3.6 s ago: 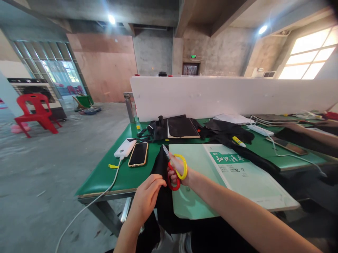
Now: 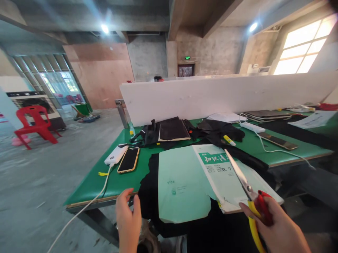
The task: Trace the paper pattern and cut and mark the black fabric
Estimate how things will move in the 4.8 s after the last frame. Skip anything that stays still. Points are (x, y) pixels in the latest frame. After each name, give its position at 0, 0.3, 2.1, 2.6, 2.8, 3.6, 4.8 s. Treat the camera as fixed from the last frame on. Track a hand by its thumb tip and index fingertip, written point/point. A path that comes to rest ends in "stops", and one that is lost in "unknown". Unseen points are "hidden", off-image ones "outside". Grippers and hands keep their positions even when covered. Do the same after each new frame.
scissors with red and yellow handles: (252, 200) (234, 199) (245, 207) (236, 218) (233, 220) (249, 153) (224, 122)
large black fabric sheet: (149, 193) (151, 188) (154, 190) (146, 183) (146, 183) (142, 175) (139, 179)
open green paperback book: (206, 179) (206, 179) (206, 176) (204, 180) (203, 181) (201, 174) (201, 174)
left hand: (136, 195)/(132, 190) (152, 164)/(154, 159) (168, 159)/(167, 154) (175, 173)/(173, 163) (171, 174)/(171, 163) (167, 175)/(167, 164) (168, 173)/(167, 162)
right hand: (242, 204)/(251, 202) (241, 209)/(238, 197) (247, 211)/(236, 203) (251, 215)/(232, 205) (245, 214)/(228, 207) (250, 155)/(252, 154) (227, 128)/(228, 125)

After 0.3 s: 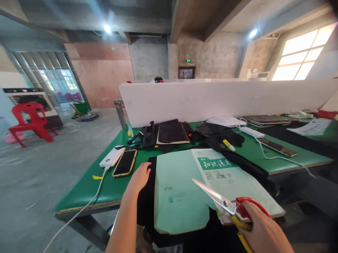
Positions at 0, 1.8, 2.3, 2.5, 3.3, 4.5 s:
scissors with red and yellow handles: (234, 209) (246, 219) (236, 230) (233, 234) (250, 159) (224, 126)
large black fabric sheet: (147, 193) (150, 197) (142, 189) (142, 189) (139, 179) (135, 184)
left hand: (149, 168)/(152, 162) (166, 163)/(166, 158) (173, 179)/(171, 168) (169, 179)/(169, 168) (164, 180)/(164, 168) (165, 178)/(165, 166)
right hand: (242, 221)/(239, 207) (248, 223)/(236, 213) (252, 227)/(232, 216) (246, 227)/(228, 218) (250, 161)/(252, 160) (227, 133)/(229, 129)

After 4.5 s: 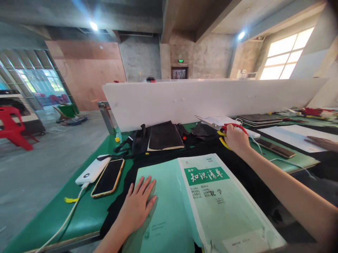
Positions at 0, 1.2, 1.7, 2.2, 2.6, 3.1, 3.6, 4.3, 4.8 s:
scissors with red and yellow handles: (222, 130) (210, 169) (213, 172) (210, 169) (213, 142) (214, 137) (216, 140) stops
left hand: (156, 196)/(156, 180) (157, 201)/(152, 181) (159, 216)/(155, 190) (160, 213)/(154, 189) (159, 210)/(154, 187) (159, 208)/(154, 186) unknown
right hand: (225, 137)/(226, 133) (217, 176)/(211, 167) (220, 180)/(213, 170) (217, 174)/(212, 168) (215, 149)/(215, 144) (217, 140)/(216, 136) (201, 143)/(200, 139) (199, 159)/(199, 151) (187, 173)/(188, 158)

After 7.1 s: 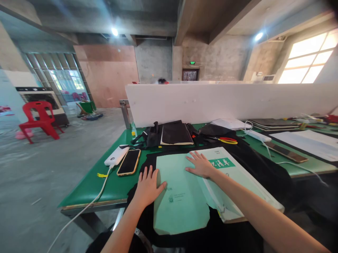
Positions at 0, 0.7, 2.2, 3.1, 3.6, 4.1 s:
large black fabric sheet: (133, 195) (143, 199) hidden (134, 205) stops
left hand: (165, 182)/(157, 169) (138, 211)/(135, 209) unknown

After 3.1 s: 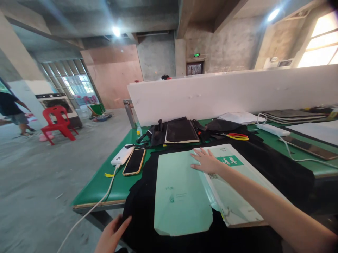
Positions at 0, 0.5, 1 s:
right hand: (190, 166)/(190, 154) (159, 191)/(161, 167) (158, 191)/(161, 168)

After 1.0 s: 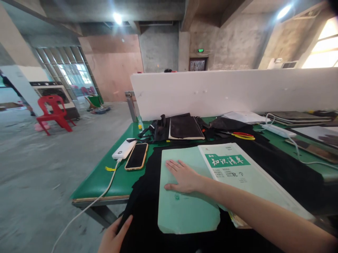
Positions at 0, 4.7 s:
large black fabric sheet: (145, 200) (165, 190)
left hand: (133, 214)/(135, 213) (162, 207)/(161, 204)
right hand: (166, 188)/(166, 164) (172, 147)/(168, 148)

